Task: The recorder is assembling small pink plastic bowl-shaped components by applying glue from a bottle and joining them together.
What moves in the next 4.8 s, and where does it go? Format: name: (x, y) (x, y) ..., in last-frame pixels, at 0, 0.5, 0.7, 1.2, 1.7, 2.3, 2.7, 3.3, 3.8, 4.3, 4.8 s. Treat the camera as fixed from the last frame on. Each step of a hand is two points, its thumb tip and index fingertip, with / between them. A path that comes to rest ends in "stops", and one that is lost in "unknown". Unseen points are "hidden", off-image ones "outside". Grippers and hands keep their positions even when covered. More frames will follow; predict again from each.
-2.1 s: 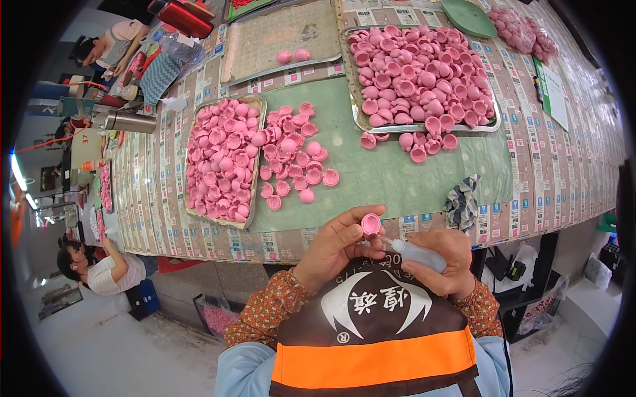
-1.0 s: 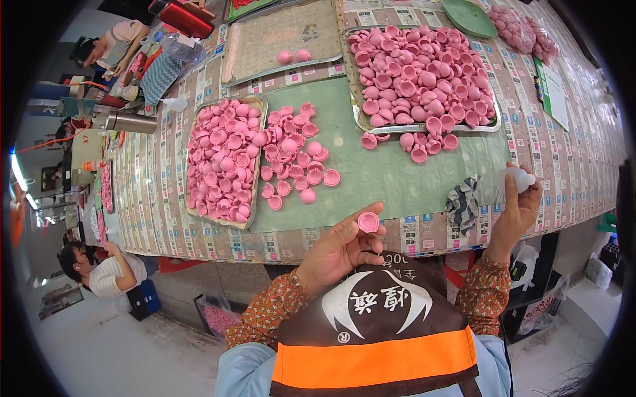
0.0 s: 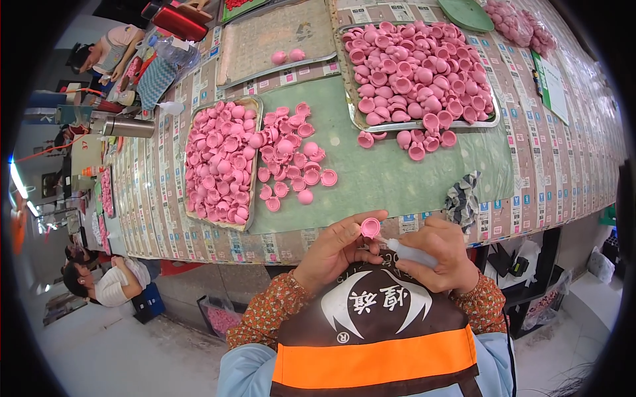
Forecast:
translucent glue bottle: (411, 254) (412, 256) (413, 255) (520, 171) stops
pink plastic half shell: (371, 228) (373, 230) (373, 230) (370, 223) (365, 218) (363, 217) (369, 220) (377, 228) (381, 234) (382, 238) (383, 242)
pink plastic half shell: (416, 152) (416, 152) (416, 152) (416, 152) (416, 152) (412, 201) (410, 182) (382, 230) (382, 233) (383, 238) (381, 241)
left hand: (356, 224)/(380, 215) (358, 225)/(382, 218) (358, 225)/(382, 218) (355, 224)/(379, 209) (353, 224)/(368, 202) (350, 223)/(365, 201) (358, 228)/(368, 205) (372, 238)/(372, 215) (379, 244)/(377, 224) (380, 251)/(376, 227) (382, 250)/(378, 229)
right hand: (403, 263)/(407, 243) (403, 265)/(406, 244) (404, 264)/(408, 242) (514, 168)/(524, 160) (500, 185)/(517, 177) (420, 191)/(421, 188) (420, 190)/(426, 175) (390, 239)/(393, 220) (387, 247)/(393, 226) (388, 252)/(393, 228) (389, 256)/(391, 231)

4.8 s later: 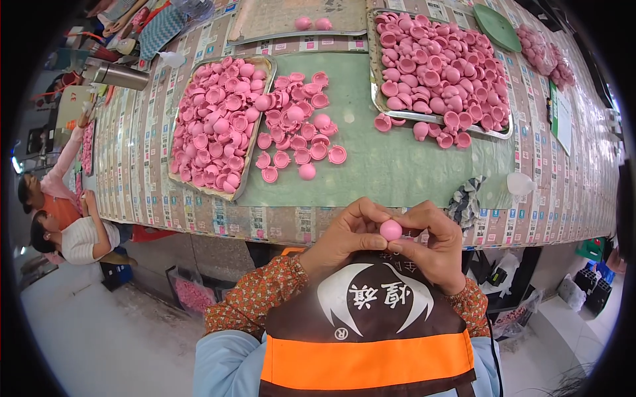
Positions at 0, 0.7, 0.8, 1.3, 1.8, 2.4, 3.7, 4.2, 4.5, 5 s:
pink plastic half shell: (389, 231) (386, 223) (385, 226) (384, 224) (384, 230) (382, 233) (383, 230) (383, 228) (384, 211) (376, 203)
pink plastic half shell: (392, 230) (387, 225) (386, 228) (385, 226) (384, 231) (382, 234) (383, 231) (383, 229) (384, 212) (377, 204)
left hand: (387, 240)/(384, 217) (380, 237)/(379, 210) (379, 240)/(377, 212) (378, 238)/(373, 217) (377, 242)/(372, 219) (376, 245)/(366, 224) (379, 243)/(367, 221) (379, 240)/(369, 219) (376, 223)/(373, 202) (362, 204)/(370, 194)
right hand: (393, 247)/(399, 221) (387, 236)/(394, 211) (389, 235)/(392, 214) (390, 234)/(392, 218) (385, 239)/(386, 220) (387, 241)/(387, 233) (388, 239)/(386, 230) (387, 237)/(386, 227) (387, 223)/(391, 207) (398, 213)/(404, 207)

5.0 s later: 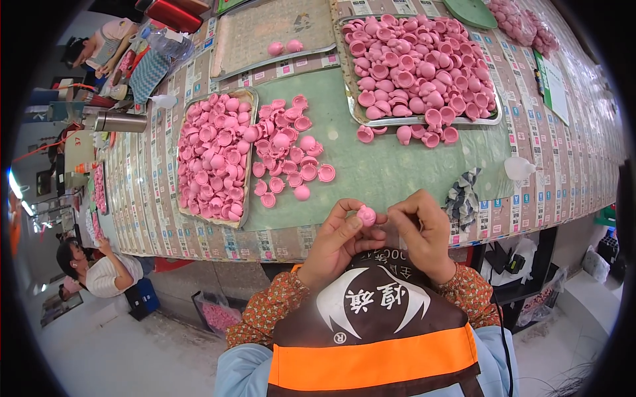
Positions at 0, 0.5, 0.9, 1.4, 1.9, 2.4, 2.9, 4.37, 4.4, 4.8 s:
translucent glue bottle: (519, 169) (519, 169) (519, 169) (519, 169) (519, 169) (520, 169) (515, 192) (422, 252) (420, 254) (410, 264)
pink plastic half shell: (366, 215) (369, 223) (374, 221) (300, 65) (281, 53) (264, 44) stops
pink plastic half shell: (367, 216) (370, 224) (374, 222) (303, 66) (283, 54) (265, 44) stops
pink plastic half shell: (326, 173) (326, 173) (326, 173) (326, 173) (326, 173) (326, 173) (325, 175) (362, 220) (362, 220) (365, 224)
left hand: (356, 217)/(363, 206) (362, 227)/(366, 209) (365, 223)/(369, 207) (309, 69)/(301, 60) (282, 57)/(277, 47) (242, 121)/(246, 117) (322, 175)/(320, 167) (350, 226)/(368, 205) (350, 226)/(368, 205) (354, 229)/(370, 206)
right hand: (391, 220)/(396, 214) (374, 233)/(379, 210) (379, 232)/(380, 213) (489, 196)/(505, 180) (519, 182)/(541, 171) (513, 164)/(519, 157) (509, 183)/(517, 166) (416, 260)/(425, 227) (414, 265)/(422, 235) (398, 272)/(408, 251)

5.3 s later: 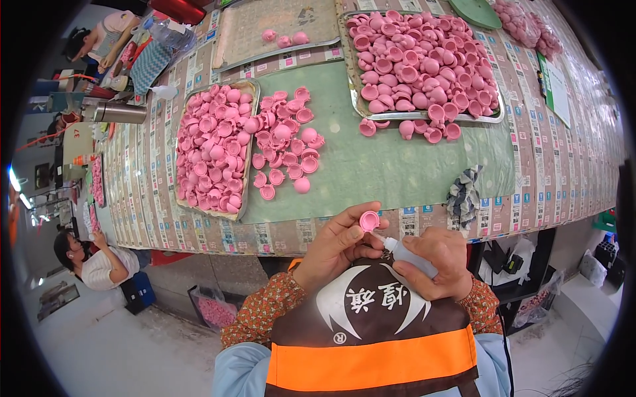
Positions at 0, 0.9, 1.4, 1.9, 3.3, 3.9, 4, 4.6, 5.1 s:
translucent glue bottle: (411, 257) (433, 238) (432, 239) (421, 247) (418, 248) (415, 248) (417, 248) (417, 251) (426, 243)
pink plastic half shell: (370, 221) (354, 221) (345, 208) (360, 208) (368, 221) stops
left hand: (361, 226)/(374, 204) (347, 226)/(357, 207) (335, 214)/(346, 187) (339, 201)/(369, 193) (350, 208)/(378, 211) stops
right hand: (397, 266)/(406, 244) (418, 257)/(434, 218) (417, 260)/(433, 220) (407, 260)/(420, 230) (404, 260)/(413, 234) (401, 261)/(410, 235) (404, 261)/(412, 236) (403, 264)/(413, 241) (413, 260)/(424, 227)

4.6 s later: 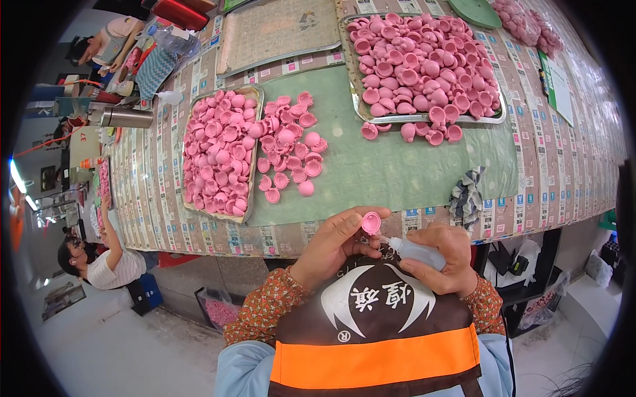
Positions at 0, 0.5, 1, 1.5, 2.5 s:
translucent glue bottle: (417, 253) (426, 245) (494, 176) (516, 162) (514, 163)
pink plastic half shell: (371, 222) (368, 223) (352, 218) (359, 222) (364, 215)
left hand: (355, 212)/(381, 214) (353, 212)/(379, 215) (343, 216)/(359, 206) (343, 222)/(364, 204) (342, 209)/(374, 204)
right hand: (405, 266)/(413, 243) (414, 262)/(425, 229) (485, 178)/(498, 162) (509, 161)/(519, 151) (455, 162)/(460, 144)

